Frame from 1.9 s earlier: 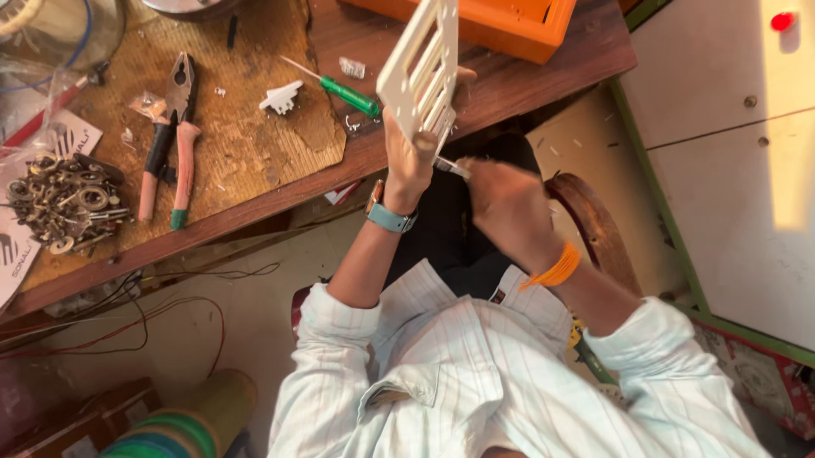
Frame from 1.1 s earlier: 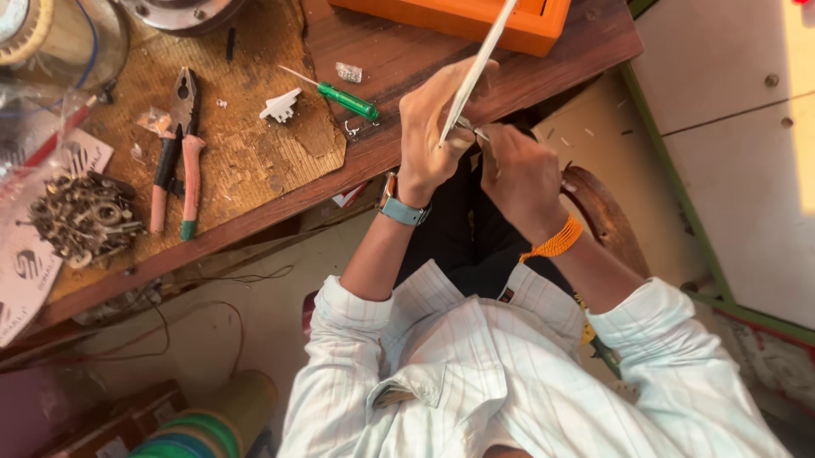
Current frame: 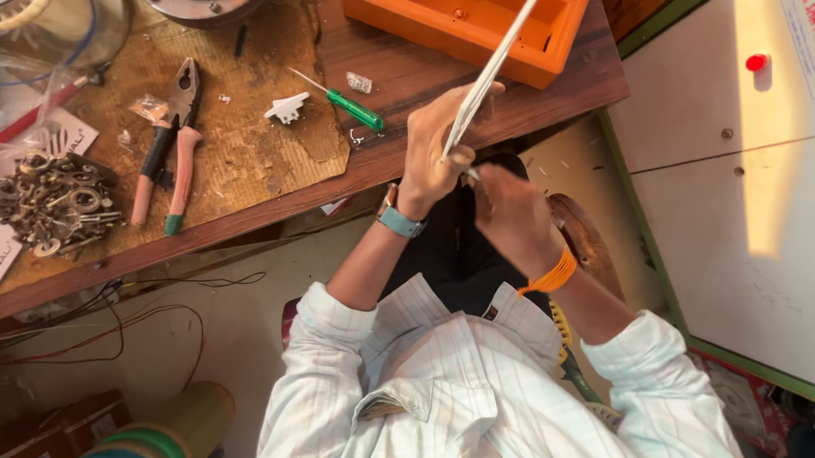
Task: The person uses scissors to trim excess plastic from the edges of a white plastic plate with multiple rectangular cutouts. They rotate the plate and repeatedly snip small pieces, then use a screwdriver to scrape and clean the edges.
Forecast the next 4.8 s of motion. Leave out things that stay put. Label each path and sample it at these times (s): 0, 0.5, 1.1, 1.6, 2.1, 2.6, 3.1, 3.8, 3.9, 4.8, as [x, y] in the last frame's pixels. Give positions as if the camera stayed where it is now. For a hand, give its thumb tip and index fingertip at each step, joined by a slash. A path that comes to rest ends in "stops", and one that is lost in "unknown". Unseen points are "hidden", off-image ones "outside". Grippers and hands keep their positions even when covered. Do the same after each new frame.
white plastic plate with rectangular cutouts: [486, 76] [504, 68] [527, 83] [535, 89] [516, 72] [528, 85] [501, 69] [528, 81] [523, 86] [527, 98]
steel scissors: [472, 176] [481, 178] [486, 167] [488, 177] [482, 174] [485, 176] [481, 175] [487, 177] [485, 183] [486, 189]
left hand: [464, 153]/[500, 81] [474, 153]/[500, 83] [490, 153]/[508, 82] [498, 162]/[510, 86] [489, 161]/[511, 91] [509, 160]/[512, 86] [475, 160]/[513, 95] [486, 162]/[516, 97] [487, 165]/[517, 95] [494, 174]/[524, 94]
right hand: [487, 186]/[486, 181] [493, 177]/[496, 180] [499, 171]/[501, 170] [488, 191]/[485, 181] [488, 190]/[487, 185] [491, 191]/[491, 181] [488, 185]/[492, 182] [491, 194]/[491, 184] [484, 194]/[488, 184] [483, 198]/[486, 185]

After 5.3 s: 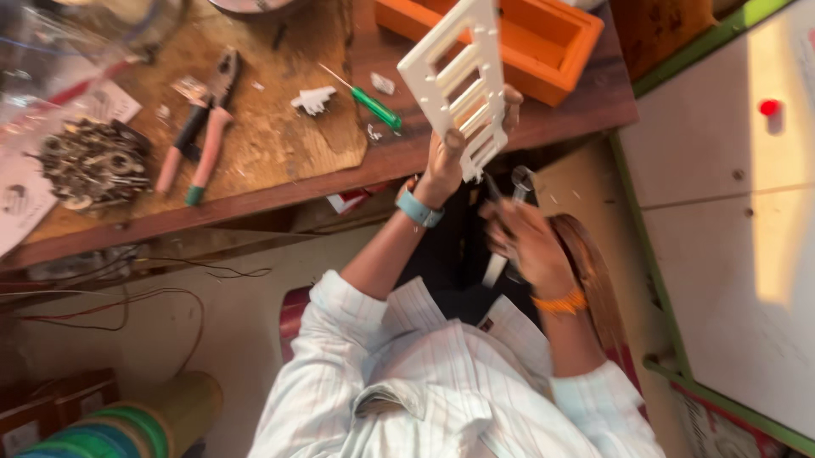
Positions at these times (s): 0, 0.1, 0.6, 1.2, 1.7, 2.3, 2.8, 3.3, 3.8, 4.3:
white plastic plate with rectangular cutouts: [461, 81] [444, 86] [448, 89] [501, 106] [486, 82] [417, 69] [397, 62] [417, 83] [452, 97] [443, 93]
steel scissors: [506, 223] [534, 230] [496, 194] [474, 177] [506, 175] [497, 248] [501, 287] [501, 283] [516, 241] [490, 270]
left hand: [450, 138]/[510, 96] [432, 135]/[498, 97] [433, 147]/[485, 94] [483, 124]/[500, 93] [460, 138]/[500, 100] [407, 105]/[478, 65] [372, 82]/[445, 43] [384, 87]/[463, 52] [436, 121]/[494, 95] [431, 129]/[493, 99]
right hand: [505, 199]/[486, 213] [543, 207]/[510, 211] [486, 185]/[487, 181] [471, 201]/[472, 183] [495, 170]/[494, 168] [505, 237]/[502, 203] [529, 301]/[509, 273] [508, 278]/[502, 275] [518, 226]/[505, 218] [489, 276]/[466, 240]

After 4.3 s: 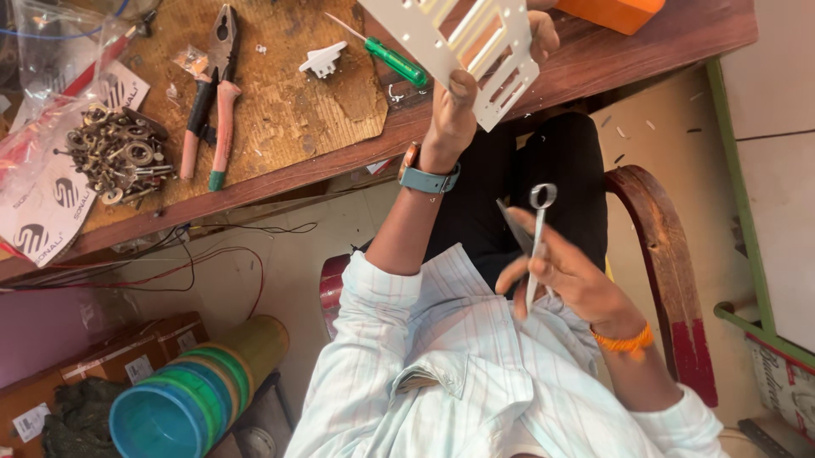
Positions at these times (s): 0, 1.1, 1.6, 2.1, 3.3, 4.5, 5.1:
white plastic plate with rectangular cutouts: [471, 45] [476, 37] [484, 2] [493, 22] [526, 16] [140, 83] [153, 214]
steel scissors: [536, 248] [521, 149] [534, 140] [524, 146] [528, 160] [592, 191] [517, 208]
left hand: [455, 98]/[539, 41] [468, 116]/[541, 36] [489, 82]/[555, 7] [470, 93]/[495, 40] [493, 95]/[548, 36] [124, 127]/[155, 54] [117, 243]/[61, 170]
right hand: [534, 258]/[509, 212] [524, 145]/[511, 113] [542, 138]/[510, 136] [530, 152]/[510, 145] [530, 151]/[503, 163] [611, 186]/[568, 167] [520, 183]/[485, 202]

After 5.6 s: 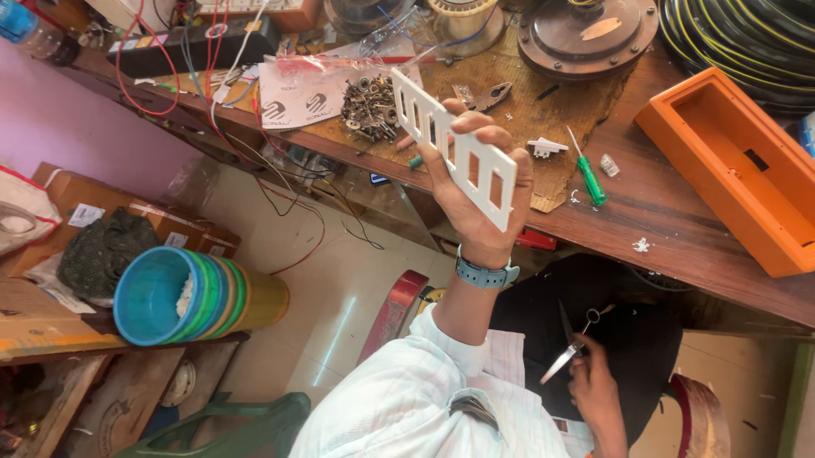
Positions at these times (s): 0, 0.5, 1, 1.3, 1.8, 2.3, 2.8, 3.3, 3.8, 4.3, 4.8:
white plastic plate with rectangular cutouts: [452, 149] [447, 151] [495, 154] [512, 162] [527, 167] [583, 207] [586, 229] [587, 243] [585, 245] [578, 226] [631, 180]
steel scissors: [573, 349] [635, 363] [652, 418] outside [677, 403] [663, 407] [617, 362] [632, 356] [636, 363] [618, 346] [563, 360]
left hand: [419, 145]/[450, 108] [437, 152]/[476, 98] [448, 142]/[501, 99] [468, 144]/[522, 112] [496, 145]/[549, 123] [549, 182]/[602, 168] [551, 200]/[601, 190] [549, 221]/[595, 201] [549, 219]/[601, 191] [567, 214]/[613, 186] [652, 199]/[662, 164]
right hand: [572, 360]/[582, 332] [640, 384]/[641, 367] [686, 450]/[675, 429] outside [706, 447]/[687, 425] [718, 386]/[684, 393] [638, 325]/[620, 314] [605, 324]/[610, 324] [612, 325]/[614, 329] [595, 324]/[593, 322] [554, 361]/[568, 336]

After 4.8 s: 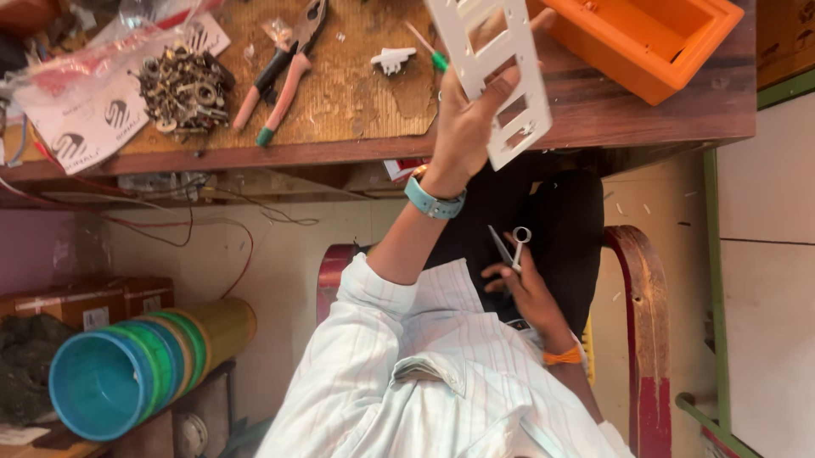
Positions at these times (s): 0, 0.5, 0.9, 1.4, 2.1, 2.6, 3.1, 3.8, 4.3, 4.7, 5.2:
white plastic plate with rectangular cutouts: [493, 64] [469, 39] [505, 47] [549, 57] [500, 70] [533, 59] [515, 69] [486, 53] [486, 61] [497, 64] [470, 53]
steel scissors: [513, 263] [617, 257] [541, 193] [536, 184] [527, 167] [518, 171] [517, 168] [516, 168] [548, 192] [527, 173] [590, 225]
left hand: [520, 75]/[515, 33] [471, 48]/[520, 13] [519, 70]/[564, 8] [544, 98]/[600, 47] [490, 123]/[552, 90] [500, 101]/[555, 83] [503, 120]/[560, 86] [472, 118]/[540, 67] [482, 116]/[549, 78] [484, 122]/[556, 86] [470, 105]/[537, 64]
right hand: [505, 268]/[509, 239] [619, 261]/[598, 233] [539, 207]/[534, 174] [535, 195]/[532, 165] [530, 194]/[531, 153] [525, 203]/[525, 162] [519, 205]/[531, 161] [516, 203]/[526, 161] [544, 198]/[544, 189] [529, 190]/[529, 168] [594, 224]/[579, 205]

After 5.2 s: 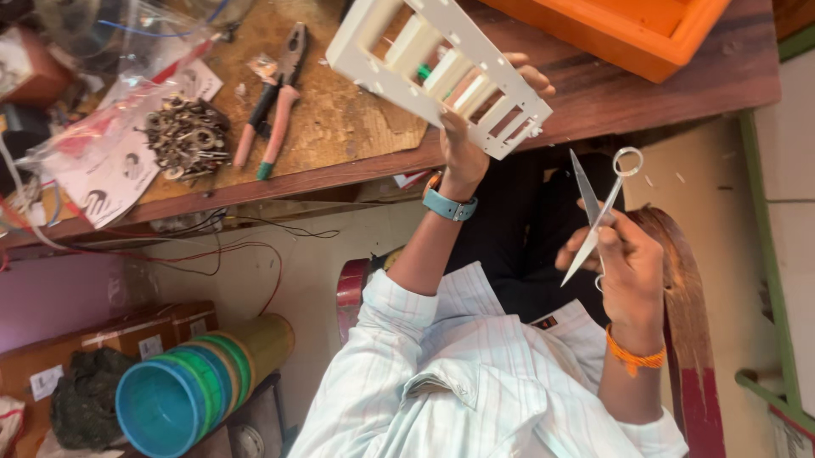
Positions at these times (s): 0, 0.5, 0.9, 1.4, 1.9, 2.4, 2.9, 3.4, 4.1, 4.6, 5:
white plastic plate with rectangular cutouts: [439, 70] [466, 75] [486, 104] [507, 96] [489, 87] [468, 89] [481, 93] [500, 86] [487, 73] [502, 74] [488, 77]
steel scissors: [599, 224] [551, 156] [535, 150] [536, 155] [544, 177] [553, 157] [526, 150] [546, 174] [553, 160] [527, 159] [543, 160]
left hand: [447, 126]/[514, 65] [473, 136]/[532, 75] [495, 155]/[542, 81] [501, 165]/[530, 80] [503, 157]/[500, 98] [492, 144]/[525, 74] [511, 146]/[530, 78] [508, 147]/[516, 77] [476, 113]/[519, 48] [495, 120]/[542, 59] [494, 127]/[538, 67]
right hand: [602, 223]/[584, 202] [550, 176]/[554, 157] [532, 172]/[549, 179] [533, 173]/[544, 179] [526, 183]/[528, 202] [542, 157]/[543, 153] [527, 165]/[540, 171] [529, 162]/[527, 183] [537, 160]/[536, 159] [536, 170]/[535, 165] [538, 167]/[530, 153]

